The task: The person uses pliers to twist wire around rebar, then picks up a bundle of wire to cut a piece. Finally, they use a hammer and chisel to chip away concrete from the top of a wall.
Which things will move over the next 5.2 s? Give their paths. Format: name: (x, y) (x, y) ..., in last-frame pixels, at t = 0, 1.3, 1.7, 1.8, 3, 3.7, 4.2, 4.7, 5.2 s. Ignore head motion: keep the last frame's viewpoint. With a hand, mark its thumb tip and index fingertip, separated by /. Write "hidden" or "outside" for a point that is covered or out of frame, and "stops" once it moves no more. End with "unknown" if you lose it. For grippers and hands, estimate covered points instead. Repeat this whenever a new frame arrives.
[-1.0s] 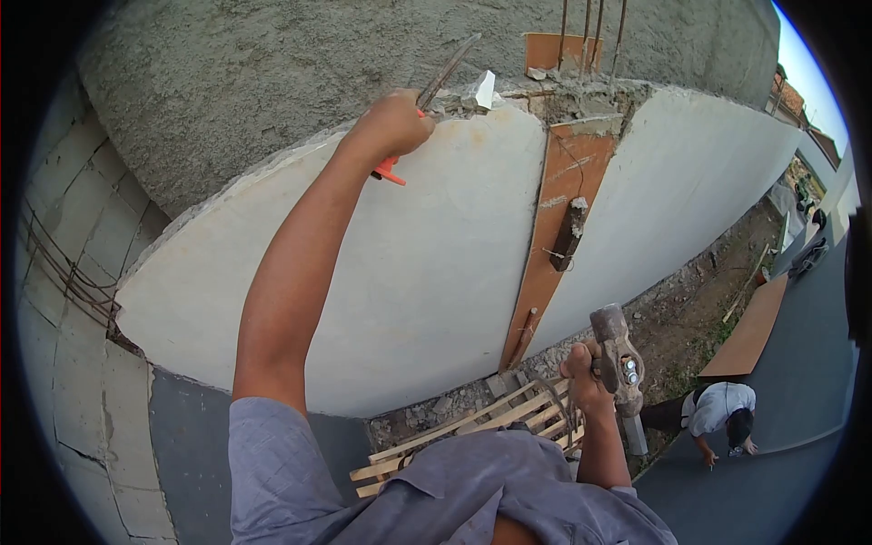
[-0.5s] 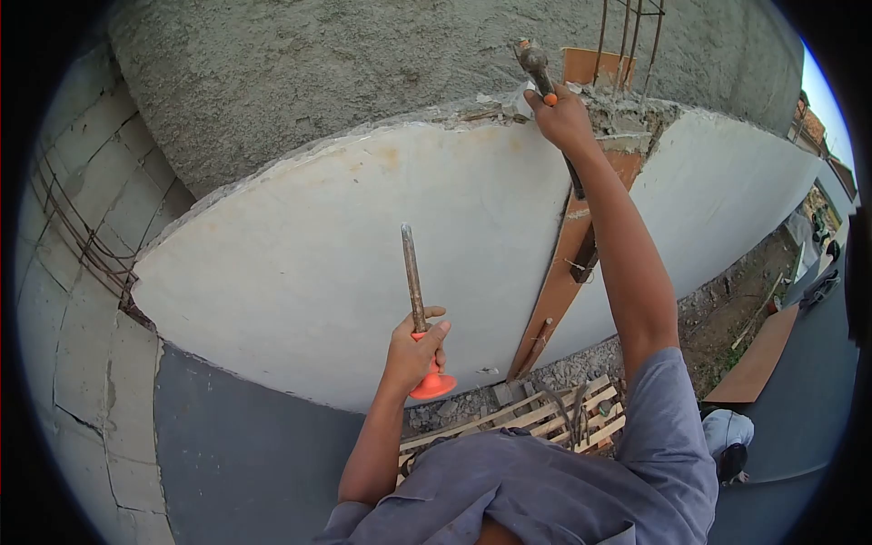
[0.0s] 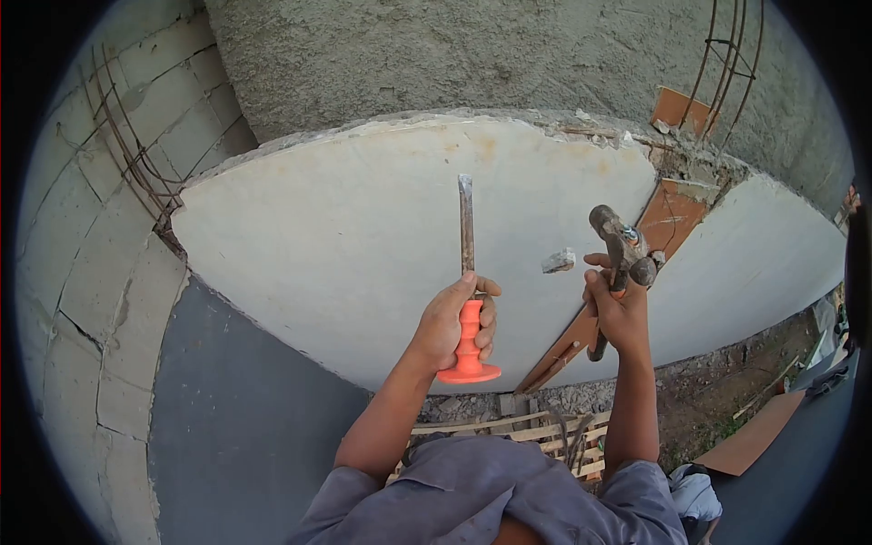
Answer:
steel chisel with orange grip and guard: (467, 293) (546, 230) (546, 228) (546, 229) (539, 235) (531, 246) (536, 238) (537, 235) (518, 252)
steel-headed hammer with dark handle: (620, 252) (646, 503) (580, 464) (582, 432) (551, 388) (579, 434) (547, 368) (541, 381) (573, 379)
left hand: (465, 270)/(494, 291) (544, 199)/(559, 212) (543, 200)/(559, 213) (542, 199)/(558, 212) (536, 205)/(553, 222) (537, 212)/(550, 238) (550, 201)/(559, 225) (549, 200)/(554, 223) (525, 228)/(536, 250)
right hand: (589, 273)/(589, 263) (588, 470)/(595, 459) (543, 443)/(558, 419) (539, 427)/(554, 405) (529, 396)/(548, 384) (547, 432)/(549, 427) (533, 393)/(546, 384) (521, 393)/(540, 376) (545, 397)/(550, 389)

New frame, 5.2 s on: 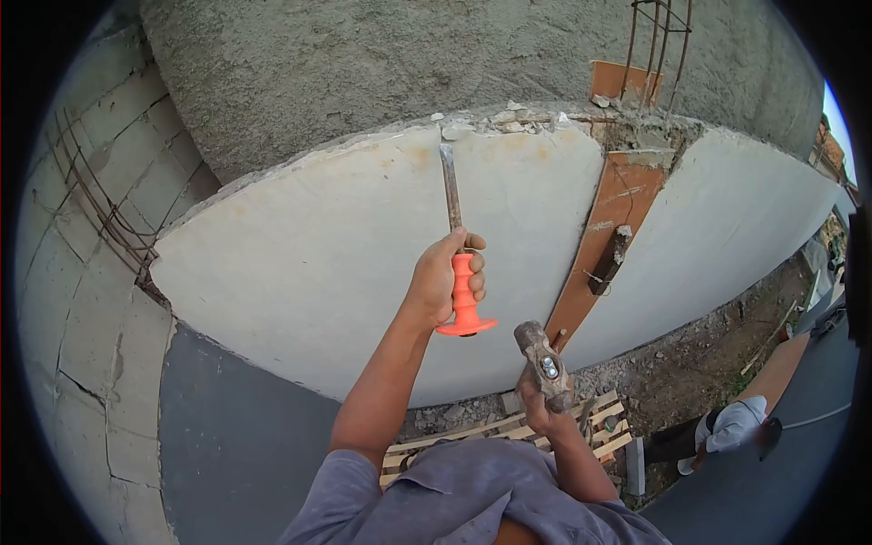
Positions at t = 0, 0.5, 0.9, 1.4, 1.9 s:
steel chisel with orange grip and guard: (459, 252) (448, 243) (461, 239) (476, 230) (478, 227)
steel-headed hammer with dark handle: (544, 368) (627, 433) (546, 361) (587, 430) (605, 449)
left hand: (462, 228)/(478, 247) (443, 212)/(462, 225) (453, 201)/(468, 212) (467, 201)/(483, 209) (463, 192)/(480, 200)
right hand: (518, 390)/(522, 382) (574, 450)/(580, 414) (513, 392)/(526, 362) (526, 439)/(540, 419) (562, 439)/(541, 424)

